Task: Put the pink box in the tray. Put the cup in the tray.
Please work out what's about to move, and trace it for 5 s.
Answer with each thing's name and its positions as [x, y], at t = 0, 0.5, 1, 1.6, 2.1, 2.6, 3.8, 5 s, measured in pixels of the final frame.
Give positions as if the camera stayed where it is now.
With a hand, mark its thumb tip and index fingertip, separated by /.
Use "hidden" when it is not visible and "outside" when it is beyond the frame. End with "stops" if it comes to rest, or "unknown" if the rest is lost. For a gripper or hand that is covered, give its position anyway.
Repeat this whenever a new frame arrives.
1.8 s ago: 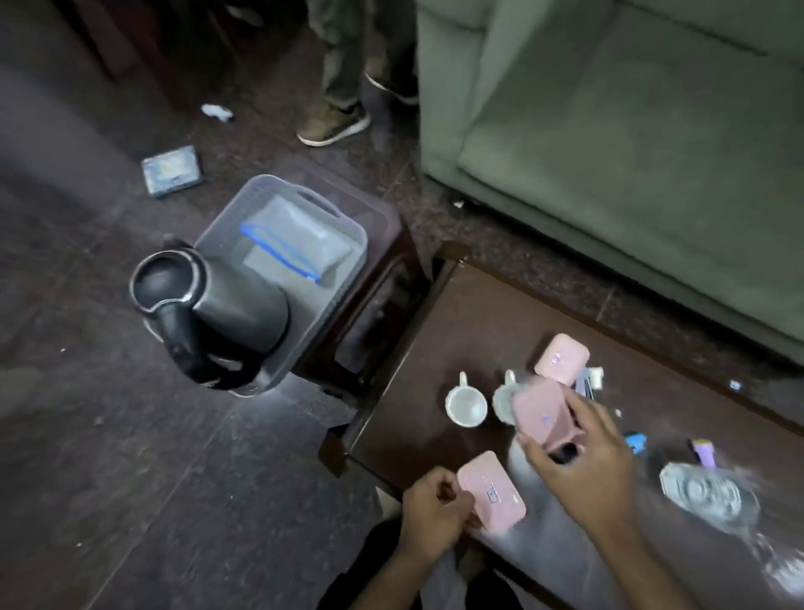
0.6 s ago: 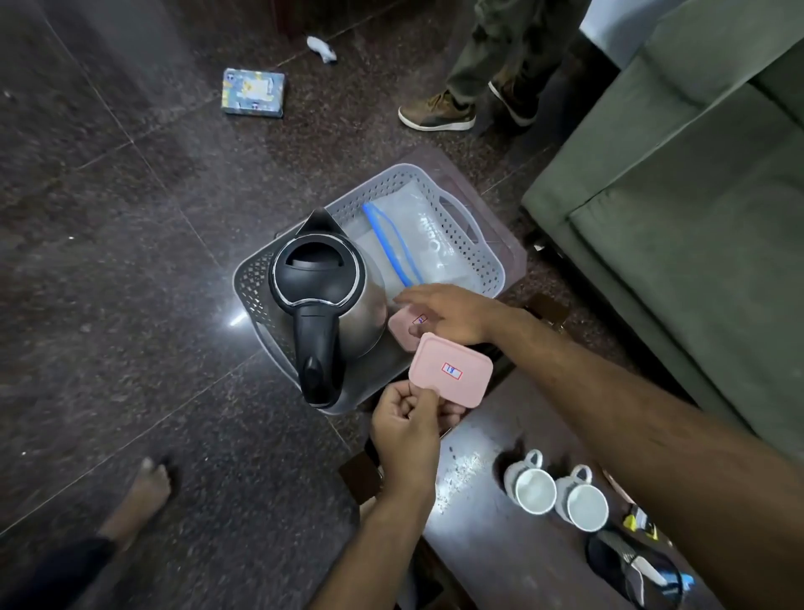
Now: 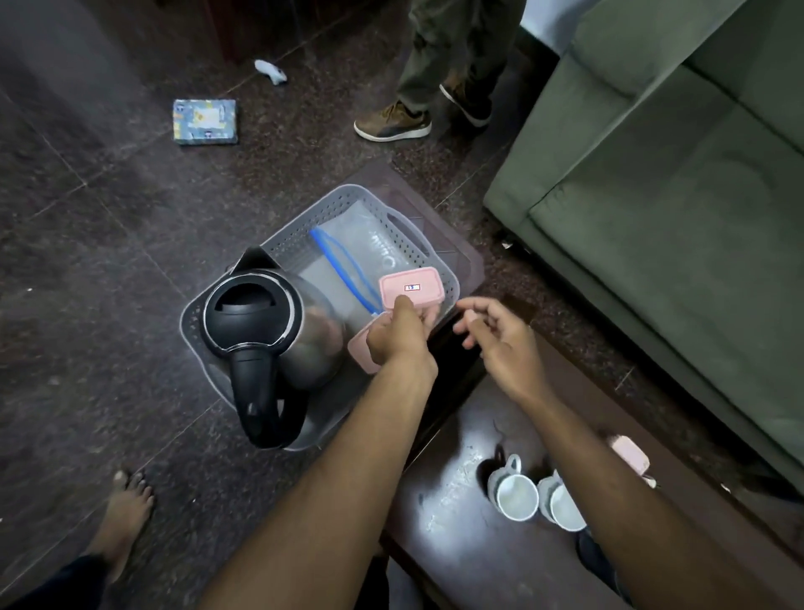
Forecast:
white cup: [514, 494] [514, 494] [514, 494] [524, 500] [520, 506] [491, 465] [382, 359] hidden
white cup: [563, 506] [563, 506] [563, 506] [572, 508] [563, 503] [547, 453] [317, 257] [307, 259]
left hand: [410, 303]/[419, 300] [423, 317]/[430, 308] [498, 384]/[493, 393] [545, 536]/[540, 473] [522, 534]/[532, 491] [496, 494]/[498, 441] [404, 379]/[388, 333] [375, 302]/[358, 265]
right hand: [469, 317]/[457, 308] [482, 386]/[474, 377] [552, 539]/[558, 531] [561, 537]/[602, 499] [555, 524]/[584, 482] [534, 473]/[561, 432] [317, 276]/[303, 233] [460, 289]/[454, 273]

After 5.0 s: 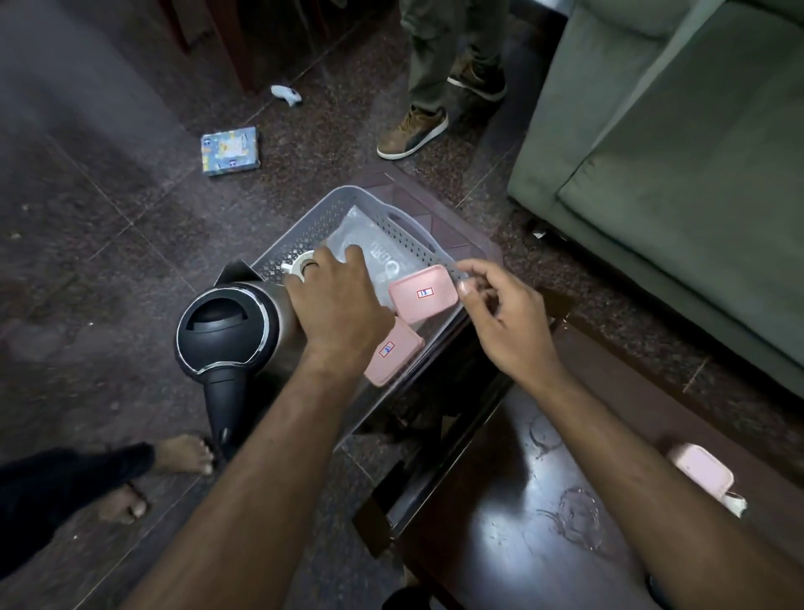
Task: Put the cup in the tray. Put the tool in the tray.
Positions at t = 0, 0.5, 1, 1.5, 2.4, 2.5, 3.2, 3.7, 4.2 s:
yellow-tipped gray stapler: [718, 530] [718, 530] [718, 530] [718, 530] [728, 550] [733, 552] outside [446, 277] [374, 199]
blue stapler: outside outside outside outside outside outside outside [566, 381] [404, 260]
right hand: [466, 284]/[459, 267] [521, 387]/[522, 366] outside/[742, 603] outside outside/[762, 603] outside/[757, 601] outside [533, 390]/[552, 355] [402, 269]/[404, 244]

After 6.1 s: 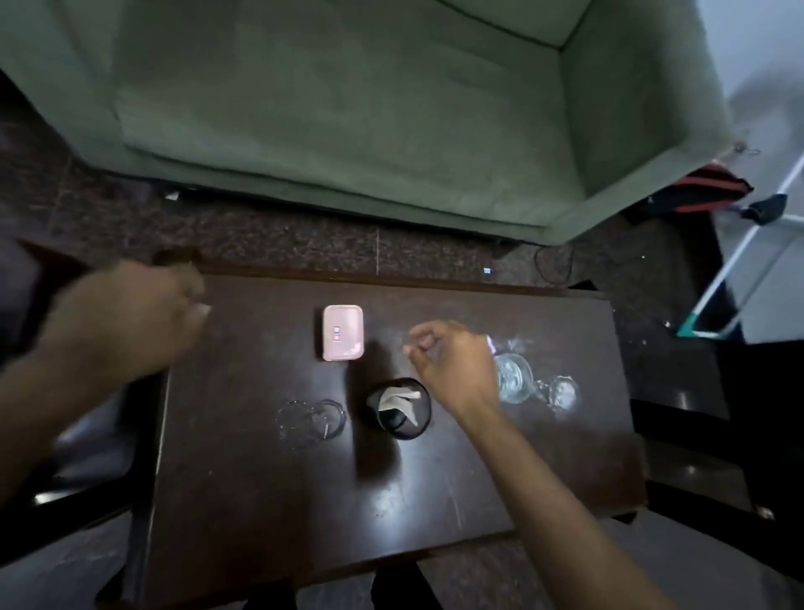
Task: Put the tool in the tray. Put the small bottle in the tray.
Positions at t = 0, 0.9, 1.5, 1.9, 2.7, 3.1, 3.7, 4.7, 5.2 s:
pink lidded box: [343, 332] [343, 332] [343, 332] [343, 332] [343, 332] [343, 332] [343, 332] [344, 332] [308, 331]
small white bottle: hidden hidden [458, 314] [169, 305] hidden hidden hidden hidden hidden
small purple bottle: [491, 345] [485, 341] [488, 313] [361, 291] outside outside outside stops
left hand: [210, 304]/[203, 295] [448, 360]/[453, 354] [447, 321]/[437, 311] [178, 303]/[158, 287] outside outside outside [334, 352]/[328, 357] [292, 357]/[289, 357]
right hand: [409, 349]/[411, 339] [481, 348]/[492, 334] [485, 321]/[489, 311] [352, 302]/[360, 289] outside outside [129, 280]/[144, 270] [365, 334]/[361, 315] [327, 331]/[325, 323]

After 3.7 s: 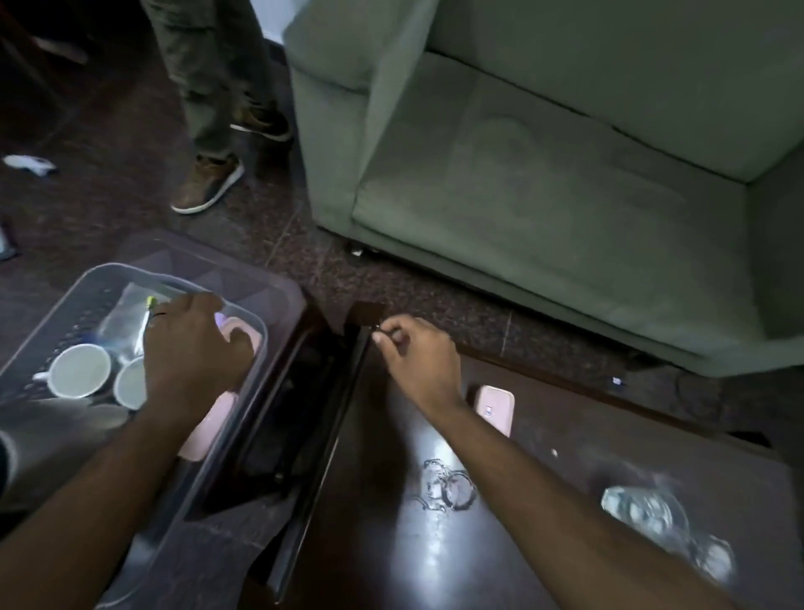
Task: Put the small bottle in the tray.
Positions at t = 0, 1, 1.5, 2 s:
pink lidded box: [494, 410] [491, 414] [467, 405] [287, 365]
left hand: [237, 338]/[215, 324] [480, 429]/[475, 432] [451, 424]/[450, 424] [255, 394]/[259, 385]
right hand: [377, 336]/[386, 330] [512, 421]/[510, 402] [485, 410]/[484, 402] [308, 377]/[315, 369]

